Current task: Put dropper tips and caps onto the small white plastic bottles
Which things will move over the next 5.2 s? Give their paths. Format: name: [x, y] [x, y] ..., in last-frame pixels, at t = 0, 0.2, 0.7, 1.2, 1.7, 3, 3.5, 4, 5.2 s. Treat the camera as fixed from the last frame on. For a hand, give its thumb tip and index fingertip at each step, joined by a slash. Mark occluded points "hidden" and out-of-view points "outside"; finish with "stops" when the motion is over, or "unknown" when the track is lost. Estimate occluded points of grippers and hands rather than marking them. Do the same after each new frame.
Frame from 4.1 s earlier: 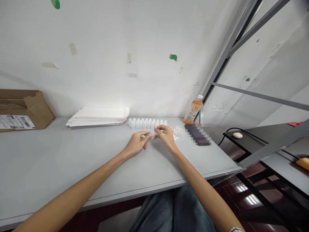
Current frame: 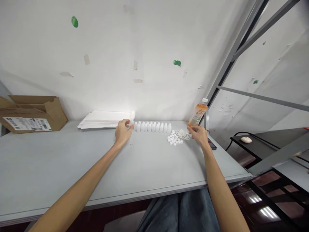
left hand: [132, 124]/[131, 122] [134, 128]/[133, 127] [134, 132]/[133, 128] [138, 127]/[132, 125] [139, 131]/[135, 135] [137, 141]/[137, 144] [136, 137]/[135, 138] [135, 130]/[135, 123] [132, 131]/[131, 128]
right hand: [188, 127]/[188, 131] [188, 127]/[188, 132] [187, 127]/[188, 133] [188, 125]/[187, 130] [153, 133]/[154, 138] [147, 138]/[148, 143] [148, 141]/[148, 143] [148, 141]/[149, 144] [190, 131]/[191, 130]

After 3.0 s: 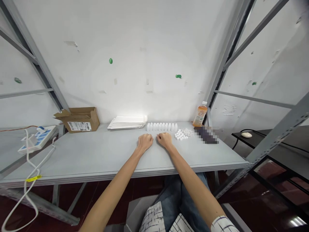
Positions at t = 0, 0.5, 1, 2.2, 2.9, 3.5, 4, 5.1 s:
small white plastic bottle: [148, 128] [148, 128] [148, 128] [145, 129] [146, 127] [158, 133] [159, 135] [161, 137]
translucent dropper tip: hidden hidden hidden hidden hidden [185, 126] [165, 131] [163, 135]
left hand: [151, 137]/[150, 141] [150, 135]/[149, 136] [149, 129]/[148, 124] [146, 130]/[145, 129] [148, 126]/[146, 127] [160, 133]/[158, 132] [162, 138]/[161, 136] [162, 138]/[162, 137]
right hand: [158, 136]/[159, 140] [159, 138]/[159, 140] [159, 138]/[160, 141] [193, 129]/[194, 129] [193, 129]/[191, 129] [187, 127]/[185, 128] [167, 132]/[165, 132] [162, 135]/[162, 136]

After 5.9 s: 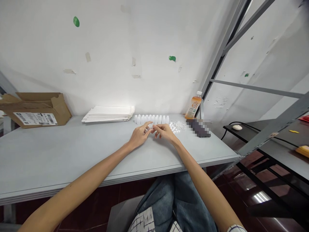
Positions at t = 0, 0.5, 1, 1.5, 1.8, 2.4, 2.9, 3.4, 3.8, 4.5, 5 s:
left hand: [152, 129]/[153, 124] [151, 125]/[151, 125] [152, 126]/[151, 128] [150, 127]/[150, 130] [148, 129]/[151, 128] [151, 129]/[153, 125] [153, 129]/[155, 131] [152, 131]/[155, 130] [150, 131]/[155, 130] [151, 128]/[153, 125] [150, 125]/[150, 125]
right hand: [153, 125]/[151, 131] [153, 127]/[152, 128] [153, 127]/[152, 129] [151, 131]/[150, 129] [150, 132]/[150, 132] [153, 129]/[155, 128] [152, 129]/[153, 129] [152, 130]/[154, 129] [153, 130]/[155, 130] [156, 124]/[157, 122] [176, 120]/[175, 121]

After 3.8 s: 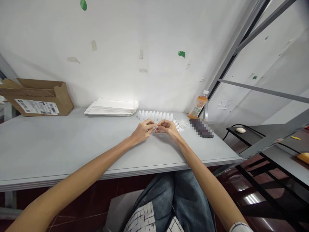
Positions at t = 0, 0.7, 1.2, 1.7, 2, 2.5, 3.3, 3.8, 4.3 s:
small white bottle cap: hidden hidden hidden [172, 129] [168, 131] [166, 122] [158, 125] [157, 126] [156, 126]
left hand: [154, 127]/[159, 127] [155, 125]/[157, 122] [154, 122]/[154, 121] [155, 123]/[155, 120] [157, 125]/[154, 121] [158, 129]/[156, 126] [157, 130]/[156, 128] [156, 129]/[156, 127] [153, 129]/[154, 126]
right hand: [157, 127]/[159, 126] [161, 121]/[161, 119] [181, 118]/[179, 119] [173, 127]/[173, 129] [169, 127]/[169, 129] [165, 120]/[165, 124] [158, 123]/[159, 126] [157, 126]/[157, 126] [155, 121]/[160, 130]

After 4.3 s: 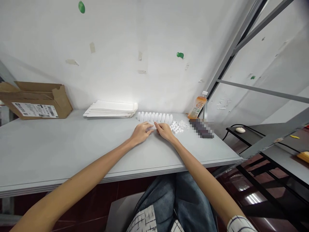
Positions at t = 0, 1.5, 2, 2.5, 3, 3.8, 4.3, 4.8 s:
right hand: [154, 122]/[159, 131] [153, 122]/[158, 131] [153, 122]/[158, 131] [153, 123]/[157, 130] [154, 123]/[156, 130] [154, 123]/[159, 131] [156, 122]/[153, 122] [157, 121]/[157, 122]

